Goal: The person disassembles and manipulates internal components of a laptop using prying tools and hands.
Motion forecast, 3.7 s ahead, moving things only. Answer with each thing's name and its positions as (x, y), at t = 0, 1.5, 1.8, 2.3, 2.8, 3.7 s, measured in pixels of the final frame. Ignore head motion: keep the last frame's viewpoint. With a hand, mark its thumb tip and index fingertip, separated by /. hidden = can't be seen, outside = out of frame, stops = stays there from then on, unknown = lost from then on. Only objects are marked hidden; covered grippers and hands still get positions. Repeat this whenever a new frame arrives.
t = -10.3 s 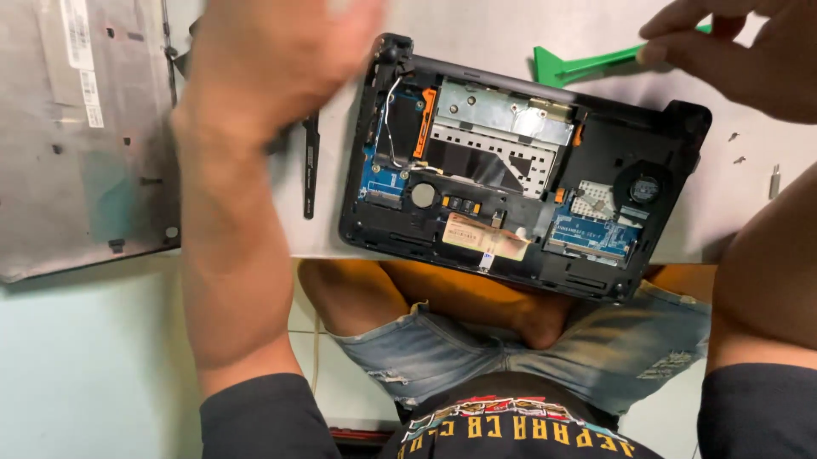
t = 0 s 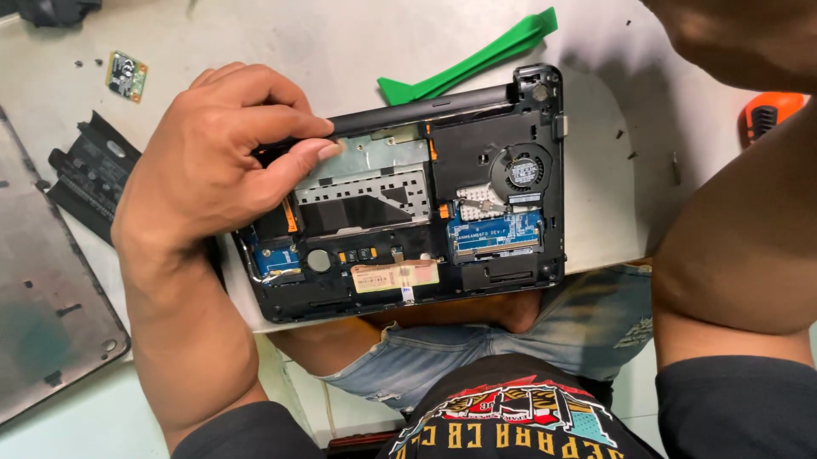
left hand: (336, 144)/(325, 136) (326, 145)/(321, 144) (325, 148)/(313, 148) (328, 151)/(317, 147) (316, 139)/(303, 141) (265, 222)/(251, 203)

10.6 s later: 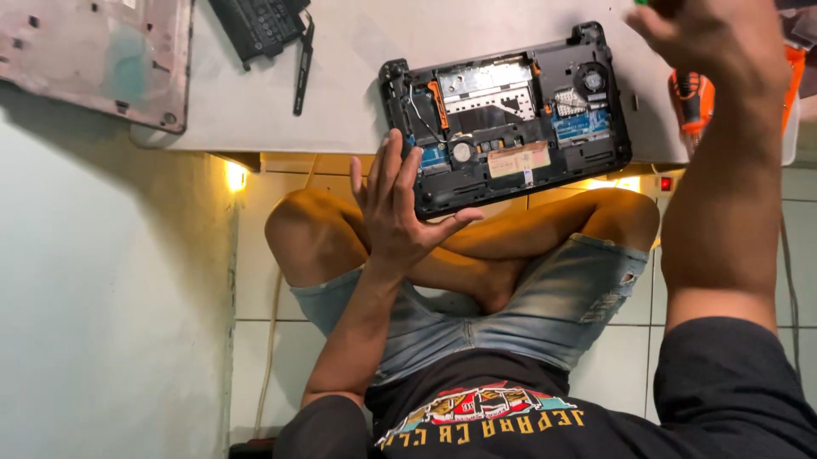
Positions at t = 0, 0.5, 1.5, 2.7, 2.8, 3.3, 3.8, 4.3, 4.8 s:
black laptop with exposed internals: (506, 122) (520, 118) (520, 118) (434, 122) (436, 122) (437, 132) (442, 130) stops
green plastic pry tool: (642, 4) (655, 62) (594, 143) stops
left hand: (484, 212)/(418, 152) (472, 194)/(405, 131) (304, 249)/(284, 273) (375, 209)/(371, 187) (368, 204)/(368, 183) (372, 209)/(370, 188) (384, 207)/(378, 180) stops
right hand: (636, 13)/(671, 14) (632, 92)/(650, 89) (606, 77)/(615, 66) (415, 215)/(411, 155) (417, 209)/(410, 154) (416, 212)/(420, 158) (422, 219)/(424, 162) (417, 223)/(429, 174) (426, 220)/(451, 170)

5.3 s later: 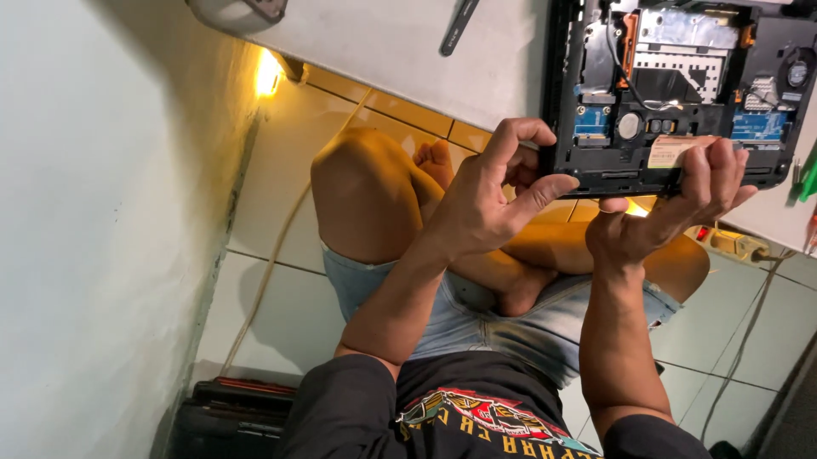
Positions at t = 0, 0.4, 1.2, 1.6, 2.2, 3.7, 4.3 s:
left hand: (569, 187)/(550, 148) (581, 198)/(552, 143) (580, 211)/(559, 138) (579, 212)/(560, 140) (561, 203)/(561, 139) (550, 194)/(549, 124) (550, 136)/(550, 111)
right hand: (614, 208)/(691, 151) (611, 205)/(695, 148) (613, 208)/(714, 147) (615, 209)/(670, 160) (592, 194)/(640, 150) (583, 196)/(580, 223) (587, 196)/(578, 213)

